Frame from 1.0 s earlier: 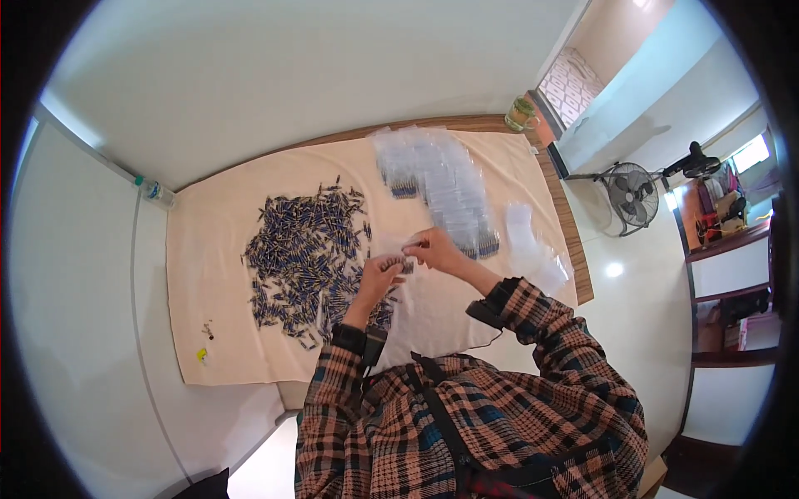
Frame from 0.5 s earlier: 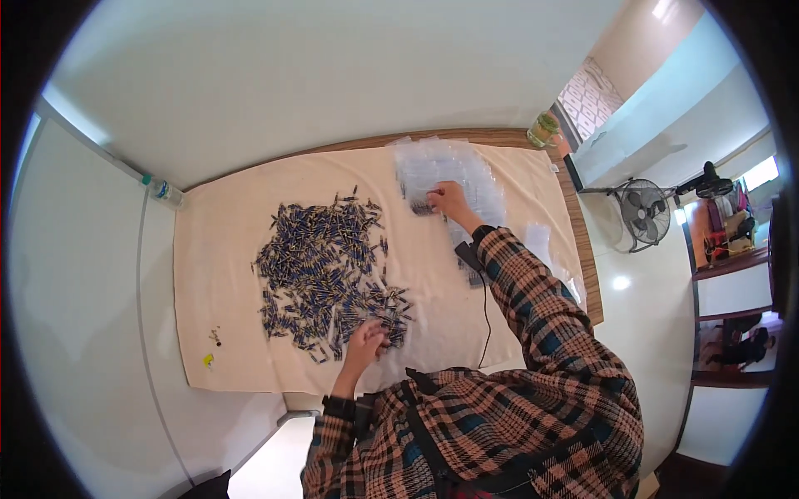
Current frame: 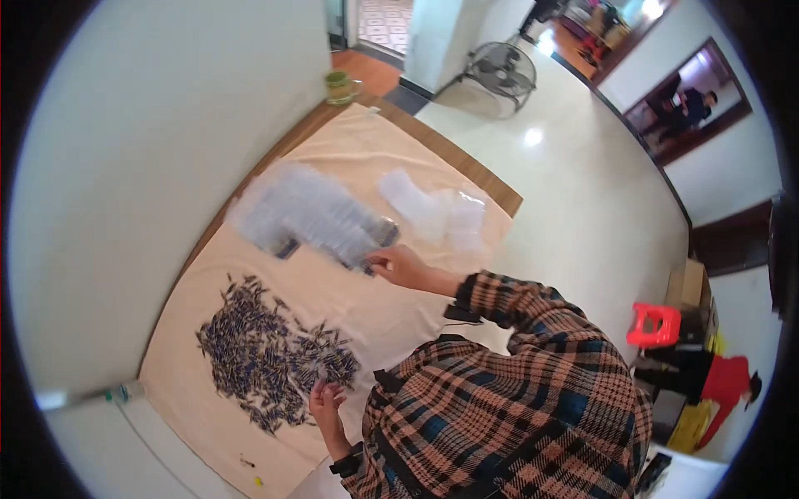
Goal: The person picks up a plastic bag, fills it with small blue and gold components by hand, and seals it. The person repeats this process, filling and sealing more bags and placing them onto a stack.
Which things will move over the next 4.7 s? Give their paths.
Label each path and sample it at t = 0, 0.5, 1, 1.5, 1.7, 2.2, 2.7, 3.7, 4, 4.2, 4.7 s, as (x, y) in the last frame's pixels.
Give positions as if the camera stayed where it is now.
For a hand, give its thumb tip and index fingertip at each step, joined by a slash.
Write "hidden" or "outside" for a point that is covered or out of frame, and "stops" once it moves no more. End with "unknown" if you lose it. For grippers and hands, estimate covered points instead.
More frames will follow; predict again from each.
empty clear plastic bag: hidden (470, 223) (462, 267) (378, 316) (347, 337) (343, 344) (341, 338) (345, 316) (346, 320) (352, 321) (365, 320)
left hand: (327, 388)/(322, 379) (355, 364)/(353, 355) (365, 361)/(362, 351) (373, 334)/(379, 327) (348, 326)/(353, 316) (350, 346)/(346, 345) (333, 336)/(327, 336) (354, 325)/(347, 331) (344, 328)/(338, 335) (348, 325)/(342, 330) (362, 326)/(357, 328)
right hand: (377, 265)/(372, 258) (452, 247)/(468, 216) (446, 295)/(453, 261) (413, 325)/(394, 319) (390, 349)/(368, 342) (362, 339)/(364, 336) (355, 330)/(367, 323) (353, 299)/(350, 291) (360, 317)/(355, 307) (377, 334)/(364, 332) (381, 331)/(378, 329)

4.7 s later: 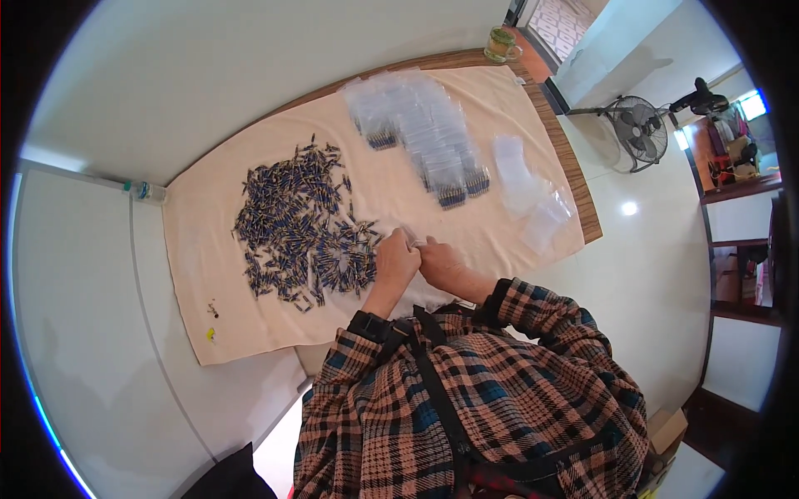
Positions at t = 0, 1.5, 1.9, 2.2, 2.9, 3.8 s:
empty clear plastic bag: (415, 240) (423, 256) (430, 245) (412, 256) (404, 287) hidden
left hand: (408, 244)/(403, 243) (405, 254)/(408, 257) (409, 261)/(409, 258) (394, 278)/(396, 270) (385, 287)/(390, 273) (335, 264)/(317, 248)
right hand: (421, 260)/(419, 256) (445, 242)/(442, 249) (460, 239)/(468, 224) (433, 245)/(439, 218) (379, 260)/(383, 259) (345, 223)/(337, 207)

